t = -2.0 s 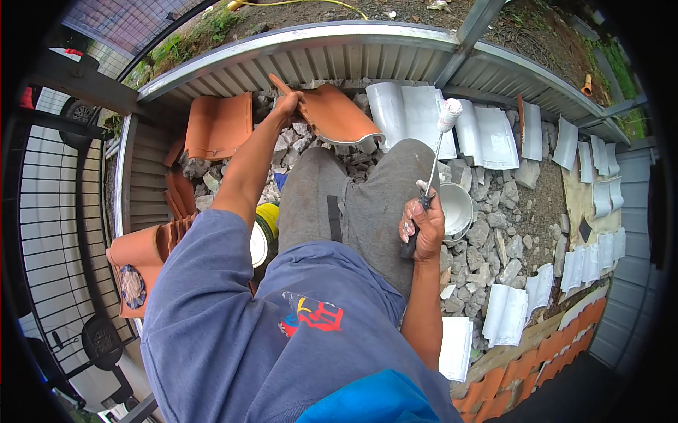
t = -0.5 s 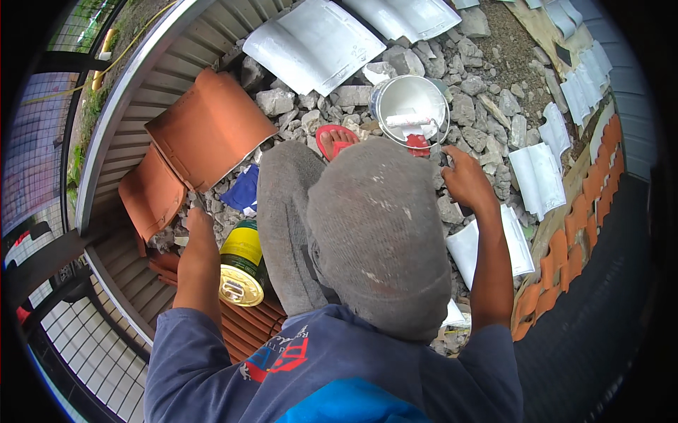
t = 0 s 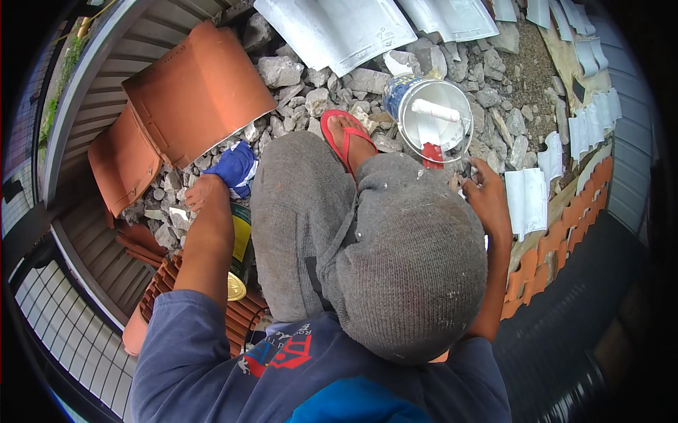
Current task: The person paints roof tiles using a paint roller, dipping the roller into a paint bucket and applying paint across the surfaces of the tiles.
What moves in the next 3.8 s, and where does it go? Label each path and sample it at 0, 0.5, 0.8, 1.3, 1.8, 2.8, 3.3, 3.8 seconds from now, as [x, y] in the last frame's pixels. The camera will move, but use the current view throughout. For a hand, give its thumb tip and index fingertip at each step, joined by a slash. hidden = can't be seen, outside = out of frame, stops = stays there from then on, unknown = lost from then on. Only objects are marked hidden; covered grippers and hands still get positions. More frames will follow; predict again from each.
small paint roller with black handle: [464, 143] [457, 132] [454, 120] [488, 104] [243, 70] [239, 77] [254, 68] [240, 45]
right hand: [464, 182]/[468, 163] [457, 181]/[460, 158] [478, 207]/[487, 185] [509, 170]/[516, 145] [293, 65]/[266, 61] [269, 61]/[259, 62] [294, 77]/[289, 72] [267, 69]/[261, 58]

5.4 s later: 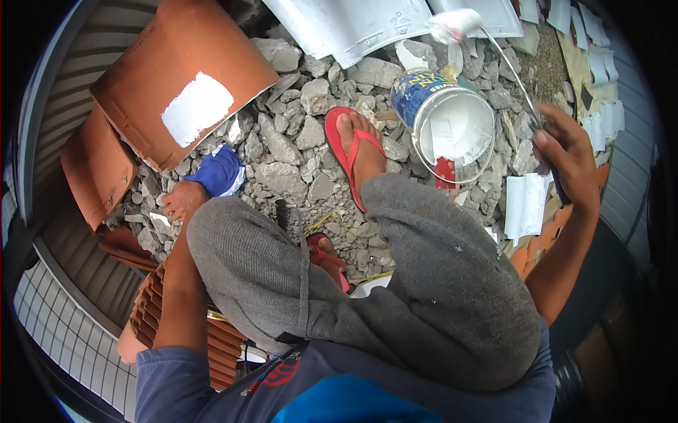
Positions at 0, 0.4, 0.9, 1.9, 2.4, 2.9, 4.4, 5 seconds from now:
small paint roller with black handle: [516, 78] [485, 183] [492, 163] [525, 126] [224, 30] [182, 73] [191, 105] [180, 119]
left hand: [181, 172]/[176, 174] [181, 163]/[175, 166] [181, 163]/[175, 166] [183, 185]/[180, 192] [190, 181]/[185, 189] stops
right hand: [534, 132]/[528, 103] [498, 226]/[496, 206] [505, 201]/[504, 184] [548, 178]/[546, 156] [294, 21]/[261, 14] [220, 48]/[209, 48] [234, 88]/[228, 85] [219, 104]/[213, 100]

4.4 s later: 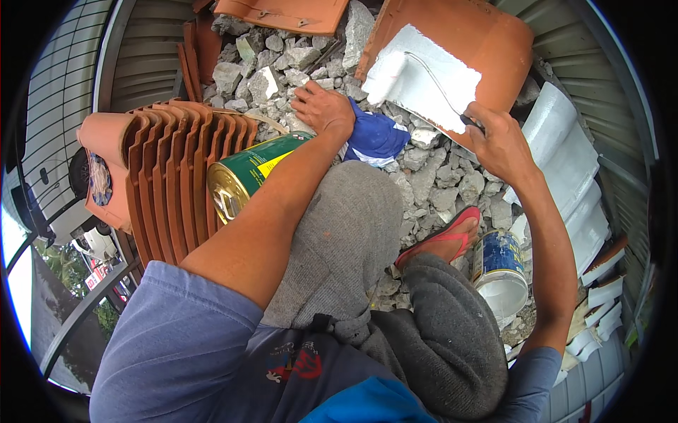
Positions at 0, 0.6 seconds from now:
small paint roller with black handle: [436, 84] [420, 78]
right hand: [474, 129]/[473, 121] [456, 121]/[456, 112]

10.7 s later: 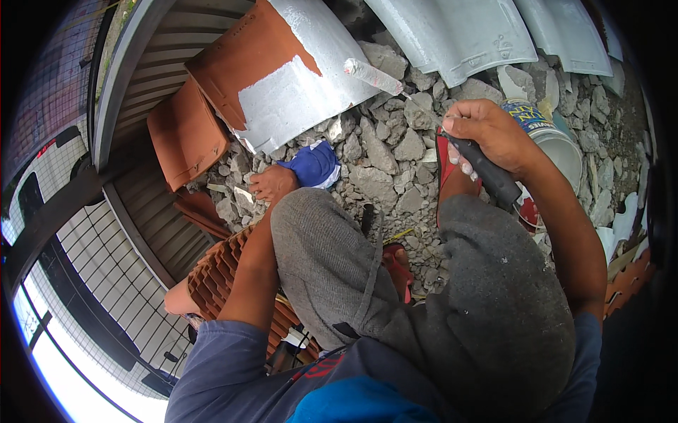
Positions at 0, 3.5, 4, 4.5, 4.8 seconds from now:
small paint roller with black handle: [427, 113] [408, 91] [423, 119] [396, 154] [404, 133]
right hand: [446, 123]/[449, 136] [417, 85]/[418, 99] [443, 119]/[452, 135] [428, 171]/[441, 174] [418, 171]/[431, 169]

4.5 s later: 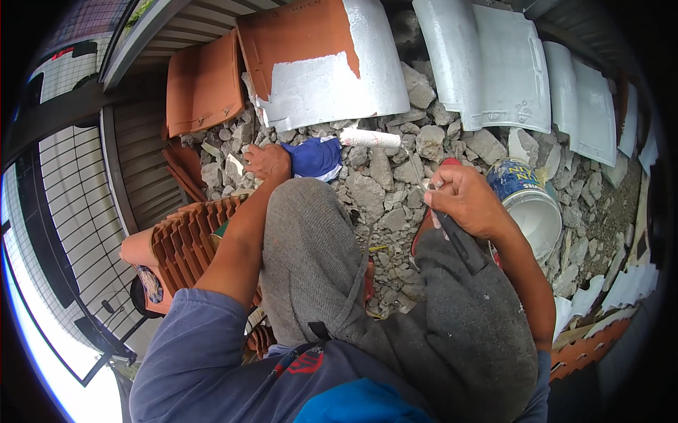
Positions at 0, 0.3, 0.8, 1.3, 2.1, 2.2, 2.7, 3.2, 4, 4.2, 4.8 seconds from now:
small paint roller with black handle: [417, 174] [428, 160] [404, 54] [392, 33] [387, 33] [379, 18] [374, 17] [400, 98] [382, 12] [385, 36] [415, 111]
right hand: [439, 199]/[448, 205] [428, 197]/[440, 199] [404, 83]/[415, 84] [391, 52]/[406, 53] [380, 59]/[387, 60] [373, 45]/[381, 45] [370, 45]/[377, 45] [395, 128]/[402, 120] [373, 32]/[379, 36] [372, 53]/[379, 59] [406, 139]/[409, 141]

